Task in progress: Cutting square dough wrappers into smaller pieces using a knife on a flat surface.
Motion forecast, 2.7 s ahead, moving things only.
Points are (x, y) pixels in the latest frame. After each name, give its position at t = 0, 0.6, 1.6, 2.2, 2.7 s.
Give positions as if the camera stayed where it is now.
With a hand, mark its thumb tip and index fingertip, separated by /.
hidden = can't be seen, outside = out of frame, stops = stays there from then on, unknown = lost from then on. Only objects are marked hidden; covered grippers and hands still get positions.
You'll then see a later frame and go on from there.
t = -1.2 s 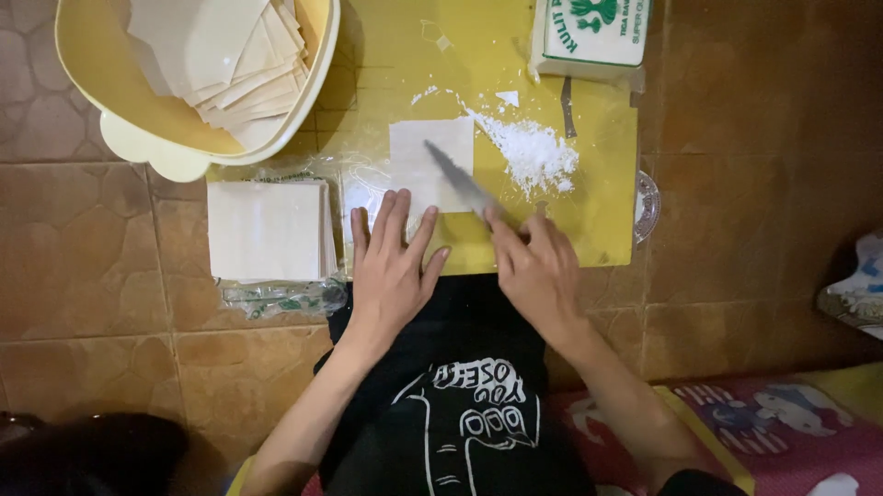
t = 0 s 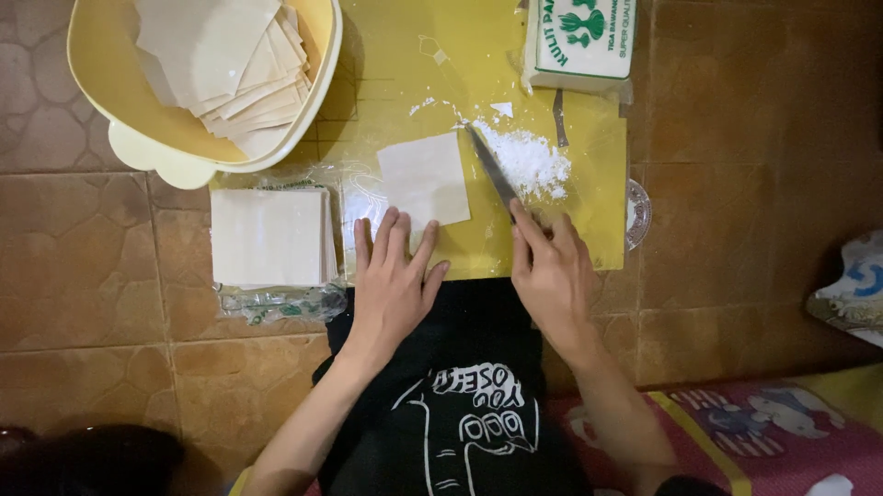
kitchen knife: (499, 182) (470, 150) (506, 179) (506, 183) (480, 193)
square dough wrapper: (424, 182) (403, 197) (402, 190) stops
left hand: (447, 262)/(436, 225) (439, 271)/(426, 235) (418, 230)/(416, 214) stops
right hand: (520, 233)/(512, 207) (484, 202)/(479, 178) (521, 233)/(515, 205) (530, 229)/(523, 197) (497, 244)/(487, 215)

